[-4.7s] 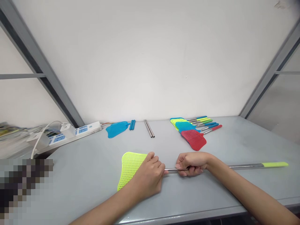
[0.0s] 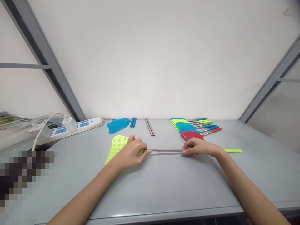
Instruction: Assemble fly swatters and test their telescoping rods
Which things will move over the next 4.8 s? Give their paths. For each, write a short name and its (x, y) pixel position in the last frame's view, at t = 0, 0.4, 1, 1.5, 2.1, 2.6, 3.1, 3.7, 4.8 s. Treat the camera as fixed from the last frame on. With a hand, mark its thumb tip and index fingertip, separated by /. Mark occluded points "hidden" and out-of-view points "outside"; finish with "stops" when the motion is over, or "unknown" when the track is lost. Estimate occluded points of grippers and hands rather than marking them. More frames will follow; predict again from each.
neon yellow fly swatter with extended metal rod: (170, 151) (172, 149) (175, 151) (177, 155) (177, 155) (177, 156) (178, 158) (177, 162) (180, 167)
left hand: (150, 151)/(141, 157) (148, 150)/(148, 155) (148, 154)/(145, 162) (149, 157)/(147, 163) (154, 156)/(148, 164) (152, 158)/(148, 166) (155, 158)/(151, 167) (151, 164)/(151, 169) (159, 169)/(158, 173)
right hand: (184, 153)/(186, 156) (186, 151)/(188, 154) (187, 150)/(191, 154) (184, 153)/(194, 160) (184, 157)/(185, 160) (182, 156)/(186, 162) (180, 160)/(183, 164) (175, 161)/(184, 170) (169, 162)/(177, 173)

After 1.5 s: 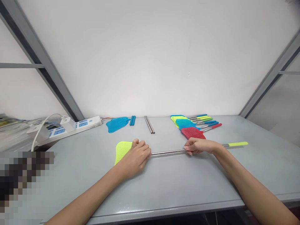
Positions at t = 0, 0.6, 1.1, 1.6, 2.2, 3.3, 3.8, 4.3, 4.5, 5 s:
neon yellow fly swatter with extended metal rod: (176, 151) (176, 152) (177, 153) (178, 155) (176, 159) (180, 163) (176, 157) (174, 158) (174, 158) (172, 158)
left hand: (149, 154)/(147, 161) (153, 153)/(148, 161) (152, 155)/(148, 163) (155, 155)/(151, 164) (151, 161)/(151, 167) (159, 166)/(158, 170) (158, 157)/(151, 165) (158, 161)/(154, 167) (159, 162)/(154, 167) (161, 160)/(156, 166)
right hand: (184, 149)/(193, 156) (184, 153)/(185, 156) (182, 152)/(185, 158) (180, 156)/(183, 160) (175, 157)/(184, 166) (169, 159)/(177, 170) (174, 161)/(176, 162) (174, 159)/(178, 164) (173, 158)/(178, 165) (171, 159)/(173, 166)

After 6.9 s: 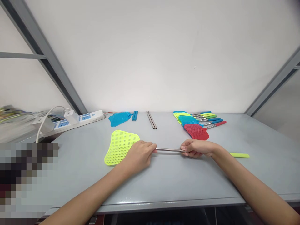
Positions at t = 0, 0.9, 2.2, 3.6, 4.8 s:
neon yellow fly swatter with extended metal rod: (172, 150) (178, 154) (180, 154) (175, 140) (177, 134)
left hand: (150, 151)/(152, 155) (158, 157)/(160, 160) (164, 155)/(161, 161) (158, 145)/(155, 151) (158, 143)/(156, 151)
right hand: (181, 150)/(189, 155) (181, 153)/(189, 158) (174, 146)/(176, 155) (193, 131)/(198, 127) (200, 116)/(202, 127)

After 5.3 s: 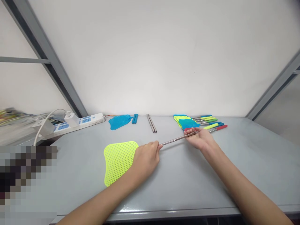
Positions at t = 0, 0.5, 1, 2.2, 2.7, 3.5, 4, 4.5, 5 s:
neon yellow fly swatter with extended metal rod: (175, 140) (177, 144) (178, 148) (177, 144) (178, 145) (179, 142) (175, 147) (177, 149) (175, 147)
left hand: (160, 146)/(156, 153) (158, 152)/(157, 158) (162, 155)/(161, 162) (160, 150)/(157, 158) (159, 151)/(156, 161) (164, 150)/(160, 161) (164, 151)/(160, 159) (168, 153)/(164, 166) (167, 150)/(162, 161)
right hand: (194, 129)/(199, 130) (195, 128)/(201, 137) (192, 132)/(199, 141) (193, 131)/(198, 135) (195, 129)/(200, 137) (194, 126)/(199, 132) (185, 135)/(192, 142) (187, 134)/(192, 144) (186, 134)/(191, 141)

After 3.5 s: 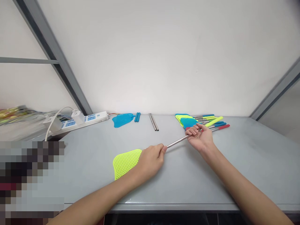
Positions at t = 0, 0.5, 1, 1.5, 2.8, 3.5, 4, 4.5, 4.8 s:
neon yellow fly swatter with extended metal rod: (180, 140) (176, 145) (179, 147) (177, 144) (182, 141) stops
left hand: (165, 147)/(162, 157) (166, 148)/(161, 156) (170, 150)/(166, 162) (169, 147)/(164, 157) (165, 151)/(157, 159) (168, 149)/(158, 157) (169, 151)/(161, 159) (167, 151)/(160, 161) (167, 150)/(158, 160)
right hand: (196, 124)/(200, 130) (187, 133)/(193, 140) (188, 132)/(193, 142) (187, 132)/(192, 139) (195, 126)/(199, 135) (196, 123)/(199, 132) (195, 126)/(199, 126) (202, 121)/(205, 132) (198, 123)/(202, 134)

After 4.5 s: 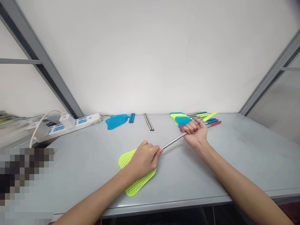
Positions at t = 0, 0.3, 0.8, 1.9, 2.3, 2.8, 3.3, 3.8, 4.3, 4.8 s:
neon yellow fly swatter with extended metal rod: (178, 137) (177, 139) (175, 137) (179, 141) (179, 141) (179, 140) (178, 139) (174, 141) stops
right hand: (194, 120)/(198, 129) (191, 121)/(195, 132) (187, 124)/(188, 124) (191, 123)/(196, 127) (190, 123)/(195, 126) (190, 123)/(195, 127) (190, 124)/(195, 127) (190, 125)/(195, 133) (189, 125)/(194, 134) (186, 126)/(191, 128)

